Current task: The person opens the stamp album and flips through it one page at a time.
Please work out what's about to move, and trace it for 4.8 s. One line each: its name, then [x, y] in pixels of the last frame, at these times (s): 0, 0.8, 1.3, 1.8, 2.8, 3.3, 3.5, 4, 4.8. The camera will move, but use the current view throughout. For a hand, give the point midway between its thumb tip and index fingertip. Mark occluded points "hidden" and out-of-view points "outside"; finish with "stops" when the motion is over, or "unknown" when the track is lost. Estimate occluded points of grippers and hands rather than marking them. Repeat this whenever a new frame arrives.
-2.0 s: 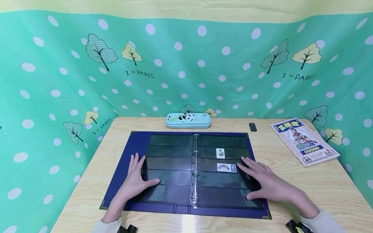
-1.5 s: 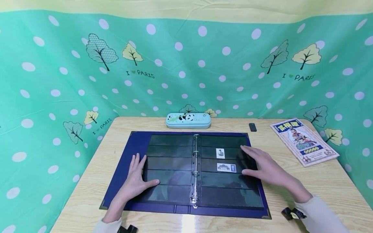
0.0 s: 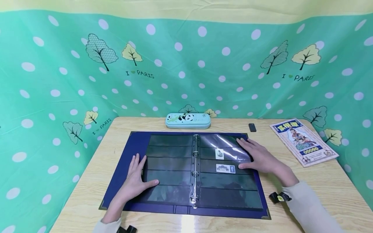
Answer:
black album page with two pale stamps: [227, 169] [227, 169] [227, 169] [227, 169] [224, 168] [218, 170] [212, 171] [205, 169] [198, 170]
left hand: [149, 169] [149, 170] [148, 170] [149, 168] [170, 165] [186, 167] [190, 165] [191, 164] [184, 164]
right hand: [236, 154] [243, 149] [249, 160] [254, 169] [241, 168] [229, 173] [225, 172] [227, 165] [237, 159]

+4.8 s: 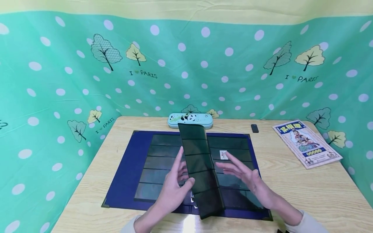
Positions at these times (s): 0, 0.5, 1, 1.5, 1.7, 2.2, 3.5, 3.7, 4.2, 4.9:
black album page with two pale stamps: [200, 170] [192, 165] [179, 160] [177, 160] [176, 159] [173, 160] [169, 166] stops
left hand: [186, 163] [172, 158] [159, 153] [153, 149] [152, 148] [147, 148] [145, 159] [146, 160] [150, 162] unknown
right hand: [239, 160] [245, 154] [242, 165] [241, 171] [242, 172] [241, 172] [242, 166] [242, 161] [242, 154] [238, 156]

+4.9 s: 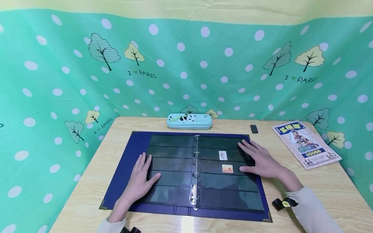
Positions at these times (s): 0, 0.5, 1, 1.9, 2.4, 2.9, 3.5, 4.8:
black album page with white and orange stamps: [228, 171] [228, 171] [228, 171] [229, 170] [228, 169] [227, 169] [212, 170] [192, 166]
right hand: [238, 157] [238, 155] [241, 152] [253, 162] [255, 168] [247, 165] [226, 171] [246, 153]

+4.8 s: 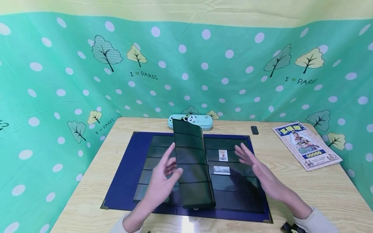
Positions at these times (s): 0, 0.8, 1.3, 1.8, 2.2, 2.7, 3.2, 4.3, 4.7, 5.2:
black album page with white and orange stamps: [193, 166] [178, 161] [175, 161] [167, 164] [165, 165] [166, 167] [167, 168] stops
left hand: [176, 156] [158, 152] [151, 148] [140, 151] [137, 155] [139, 159] [142, 162] [148, 171] unknown
right hand: [247, 153] [243, 171] stops

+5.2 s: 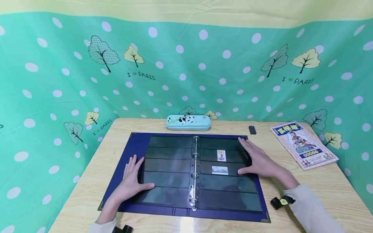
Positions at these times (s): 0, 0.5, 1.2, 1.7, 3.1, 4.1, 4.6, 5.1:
black album page with portrait and landscape stamps: [227, 172] [227, 171] [227, 171] [227, 171] [226, 170] [209, 170] [206, 168] [197, 166]
right hand: [237, 155] [237, 155] [245, 151] [250, 163] [249, 170] [225, 170] [224, 168] [235, 163]

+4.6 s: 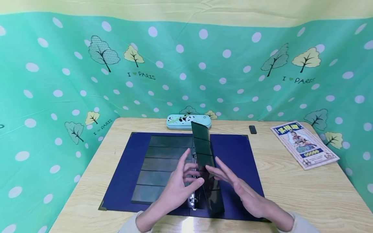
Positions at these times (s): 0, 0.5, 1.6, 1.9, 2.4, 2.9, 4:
black album page with portrait and landscape stamps: [206, 168] [197, 166] [176, 161] [174, 160] [170, 161] [164, 164] [166, 169]
left hand: [194, 164] [181, 161] [155, 151] [154, 148] [145, 147] [135, 152] [145, 169]
right hand: [224, 168] [235, 163] [235, 186] [235, 188] stops

